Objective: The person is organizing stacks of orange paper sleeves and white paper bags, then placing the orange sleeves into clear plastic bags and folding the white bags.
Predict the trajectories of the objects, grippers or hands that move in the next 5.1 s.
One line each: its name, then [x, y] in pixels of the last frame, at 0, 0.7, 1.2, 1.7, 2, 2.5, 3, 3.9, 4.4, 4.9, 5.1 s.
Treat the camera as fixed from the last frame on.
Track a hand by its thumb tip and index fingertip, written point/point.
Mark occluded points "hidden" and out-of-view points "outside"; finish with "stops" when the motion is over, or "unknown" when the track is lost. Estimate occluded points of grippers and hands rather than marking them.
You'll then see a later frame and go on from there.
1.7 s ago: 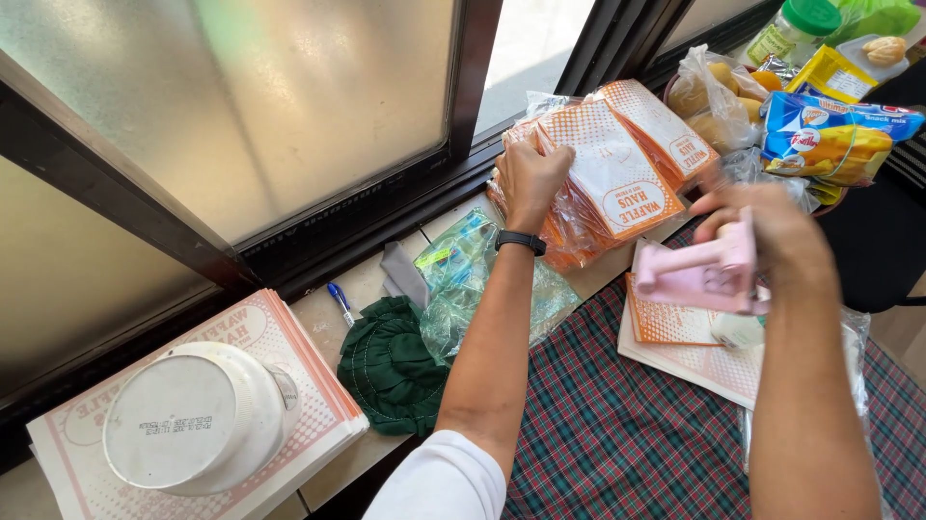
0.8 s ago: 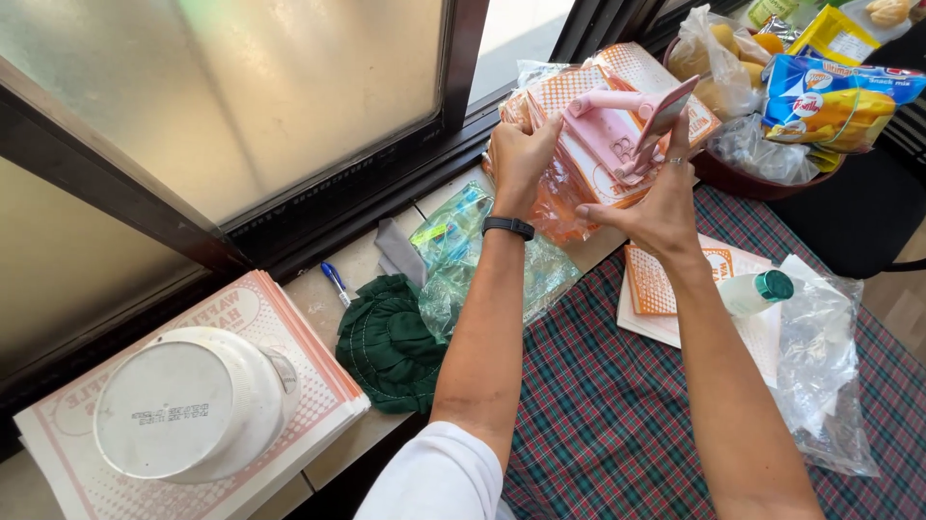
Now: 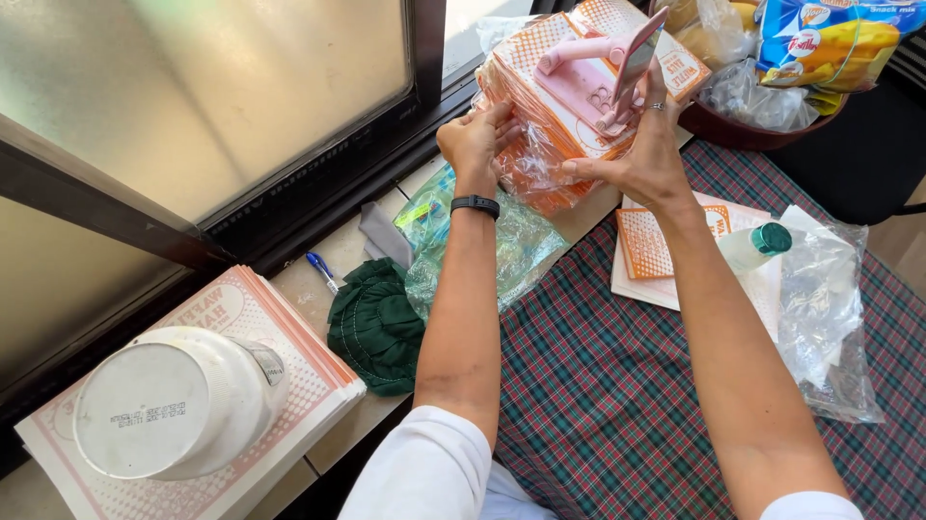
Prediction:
pink phone stand: [600, 79] [592, 98] [592, 98] [592, 98] [592, 98] hidden hidden hidden hidden hidden hidden
plastic-wrapped stack of orange sleeves: [553, 123] [531, 155] stops
small white bottle with green cap: [751, 248] [751, 248] [772, 258] [832, 338] [815, 332] stops
small stack of orange paper sleeves: [658, 241] [658, 241] [681, 244] [699, 250] [707, 249] [765, 494] outside outside outside outside outside
stack of white printed paper bags: [731, 277] [731, 277] [718, 288] [744, 292] [749, 312] outside outside outside outside [731, 484] [732, 490]
left hand: [510, 101]/[501, 108] [680, 202]/[664, 205] [643, 250]/[626, 234] [664, 244]/[654, 240] [692, 270]/[677, 243] [718, 501]/[729, 460] outside/[686, 504] outside/[666, 491] [722, 511]/[674, 474] [670, 466]/[633, 429] [663, 463]/[634, 440]
right hand: [565, 175]/[652, 56] [819, 233]/[865, 207] [755, 265]/[804, 246] [829, 349]/[918, 343] [843, 396]/[864, 393] outside outside outside outside outside outside

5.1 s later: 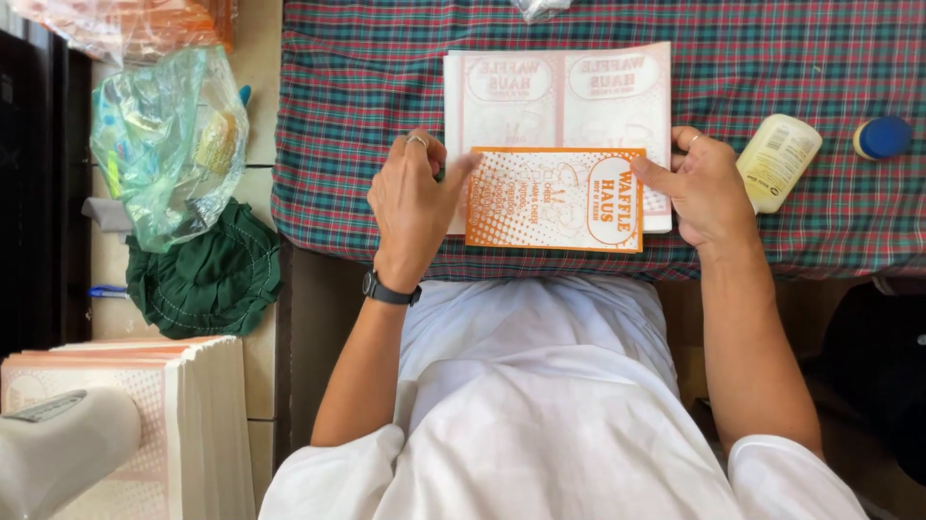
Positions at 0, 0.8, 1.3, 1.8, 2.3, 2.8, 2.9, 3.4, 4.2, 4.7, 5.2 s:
small stack of orange paper sleeves: [556, 199] [396, 143] [372, 159] [351, 154] [356, 161] [369, 188] [368, 193] [345, 228] [365, 149] stops
stack of white printed paper bags: [558, 123] [554, 136] [552, 137] [546, 135] [550, 137] [564, 132] [572, 130] [655, 117] [622, 98] [652, 141] [643, 126]
yellow glue bottle with red tip: [776, 163] [793, 169] [824, 197] stops
left hand: [475, 162]/[438, 168] [343, 144]/[298, 143] [484, 163]/[456, 130] [371, 178]/[320, 118] [379, 188]/[310, 126] [376, 231]/[328, 180] [342, 263]/[331, 199] [340, 303]/[321, 233] [476, 107]/[479, 63] [542, 177]/[510, 135] [522, 174]/[467, 110]
right hand: [628, 162]/[641, 141] [756, 209]/[821, 155] [650, 157]/[668, 129] [619, 168]/[658, 144] [607, 169]/[668, 130] [615, 157]/[652, 130] [622, 151]/[658, 111] [695, 150]/[708, 92] [708, 144]/[760, 75] [697, 178]/[726, 121] [692, 163]/[724, 119]

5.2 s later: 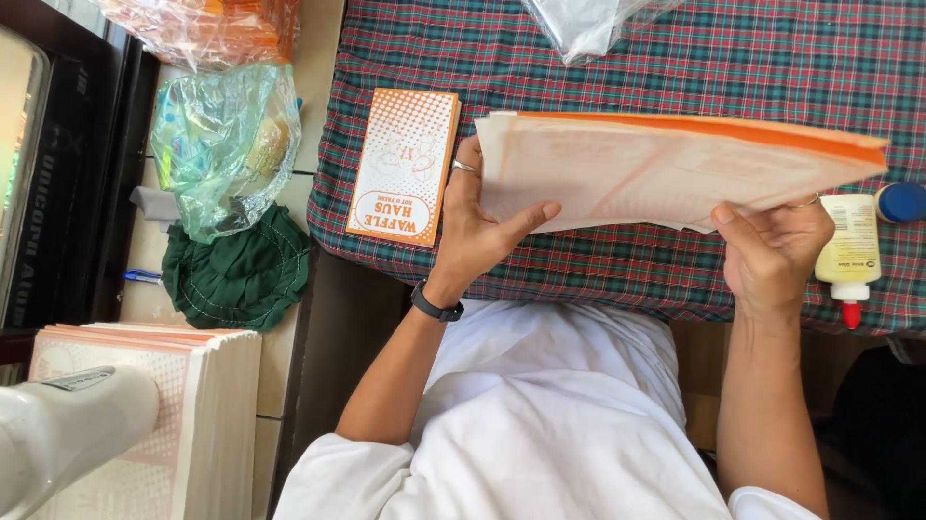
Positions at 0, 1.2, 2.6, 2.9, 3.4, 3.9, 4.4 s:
stack of white printed paper bags: [673, 168] [684, 193] [690, 162] [692, 176] [678, 199] [682, 180] [618, 183]
left hand: [555, 201]/[509, 137] [574, 219]/[545, 172] [582, 200]/[565, 181] [567, 199]/[559, 172] [574, 213]/[565, 181] [572, 201]/[527, 218] [559, 181]/[481, 131]
right hand: [717, 207]/[750, 168] [711, 219]/[754, 168] [697, 213]/[729, 170] [719, 219]/[753, 178] [689, 227]/[740, 179] [722, 212]/[746, 194] [685, 210]/[691, 191]

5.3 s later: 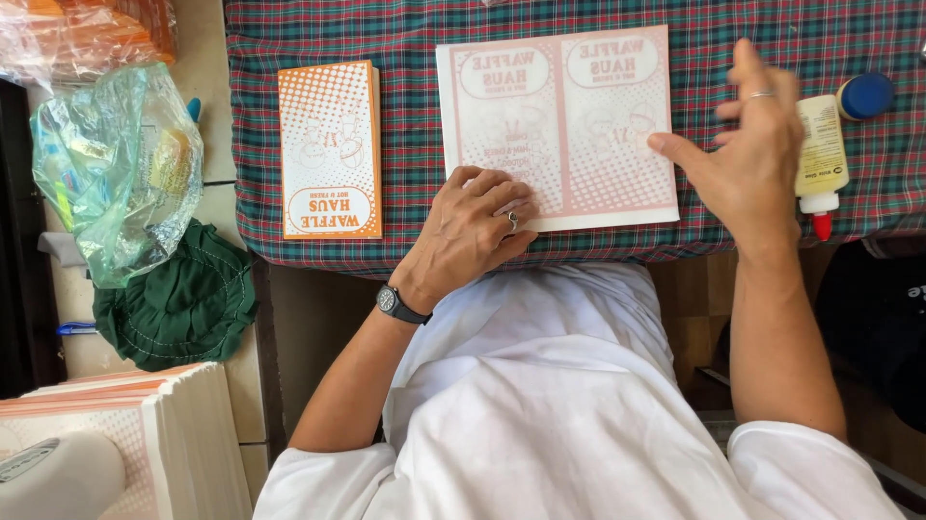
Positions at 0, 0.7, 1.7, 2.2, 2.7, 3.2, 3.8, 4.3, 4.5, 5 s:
left hand: [537, 223]/[517, 222] [530, 229]/[507, 232] [535, 223]/[532, 211] [525, 217]/[520, 215] [525, 232]/[513, 221] [525, 216]/[520, 214] [520, 218]/[512, 216] [453, 239]/[448, 206] [458, 231]/[446, 206] [467, 240]/[423, 206]
right hand: [652, 141]/[748, 42] [577, 223]/[580, 216] [573, 227]/[578, 213] [563, 213]/[571, 214] [556, 223]/[558, 215] [547, 227]/[550, 213] [542, 219]/[546, 214] [539, 212]/[543, 215] [541, 212]/[545, 217] [547, 213]/[544, 213]

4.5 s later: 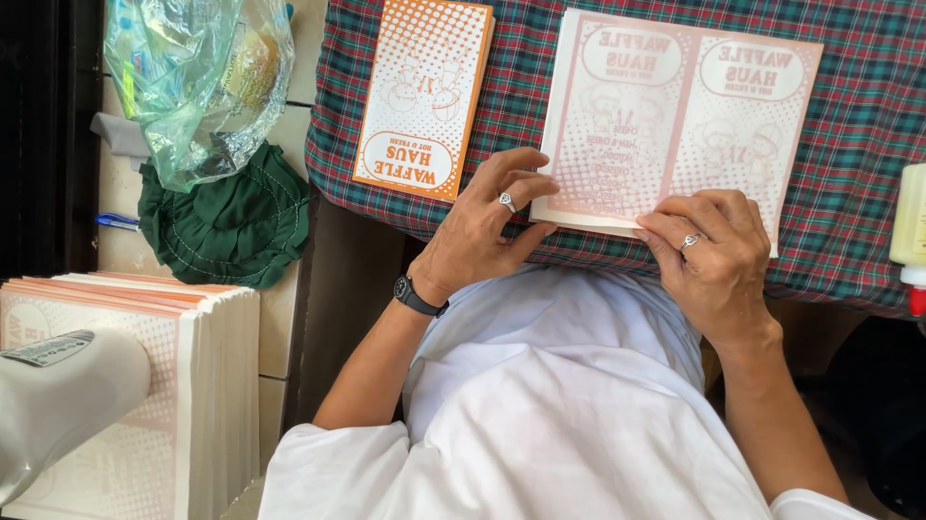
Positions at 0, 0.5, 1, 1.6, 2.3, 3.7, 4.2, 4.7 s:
stack of white printed paper bags: [677, 130] [676, 129] [674, 127] [674, 126] [680, 131] [785, 130] [791, 117] [775, 114]
left hand: [552, 215]/[551, 186] [554, 226]/[523, 180] [546, 218]/[523, 192] [551, 222]/[524, 194] [549, 100]/[553, 167] [657, 140]/[646, 123] [670, 134]/[659, 108] [670, 134]/[672, 101]
right hand: [640, 216]/[644, 221] [642, 218]/[643, 217] [642, 216]/[641, 219] [642, 214]/[644, 221] [666, 217]/[661, 226] [791, 163]/[851, 137] [778, 160]/[841, 128] [765, 159]/[836, 113]

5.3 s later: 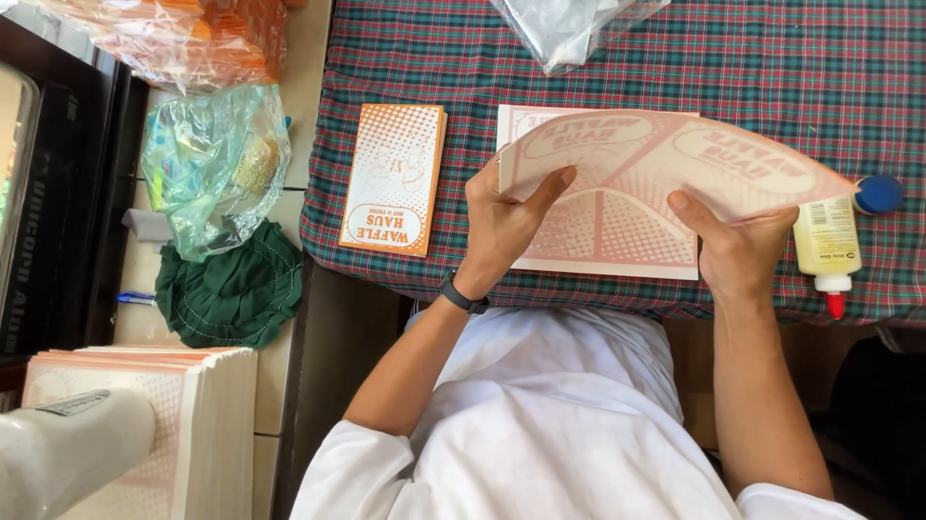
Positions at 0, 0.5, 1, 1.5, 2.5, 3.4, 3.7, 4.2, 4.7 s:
stack of white printed paper bags: [666, 159] [671, 156] [672, 154] [669, 152] [667, 153] [701, 158] [703, 154] [668, 155] [657, 140]
left hand: [568, 173]/[556, 155] [576, 174]/[560, 164] [573, 174]/[544, 194] [575, 173]/[553, 174] [570, 169]/[551, 176] [558, 178]/[536, 196] [556, 181]/[552, 185] [569, 177]/[560, 169] [573, 171]/[563, 171]
right hand: [675, 191]/[710, 160] [685, 205]/[706, 185] [685, 189]/[708, 172] [692, 175]/[712, 208] [700, 170]/[731, 149] [514, 175]/[514, 142] [512, 184]/[508, 144] [715, 191]/[755, 87] [696, 169]/[732, 209]

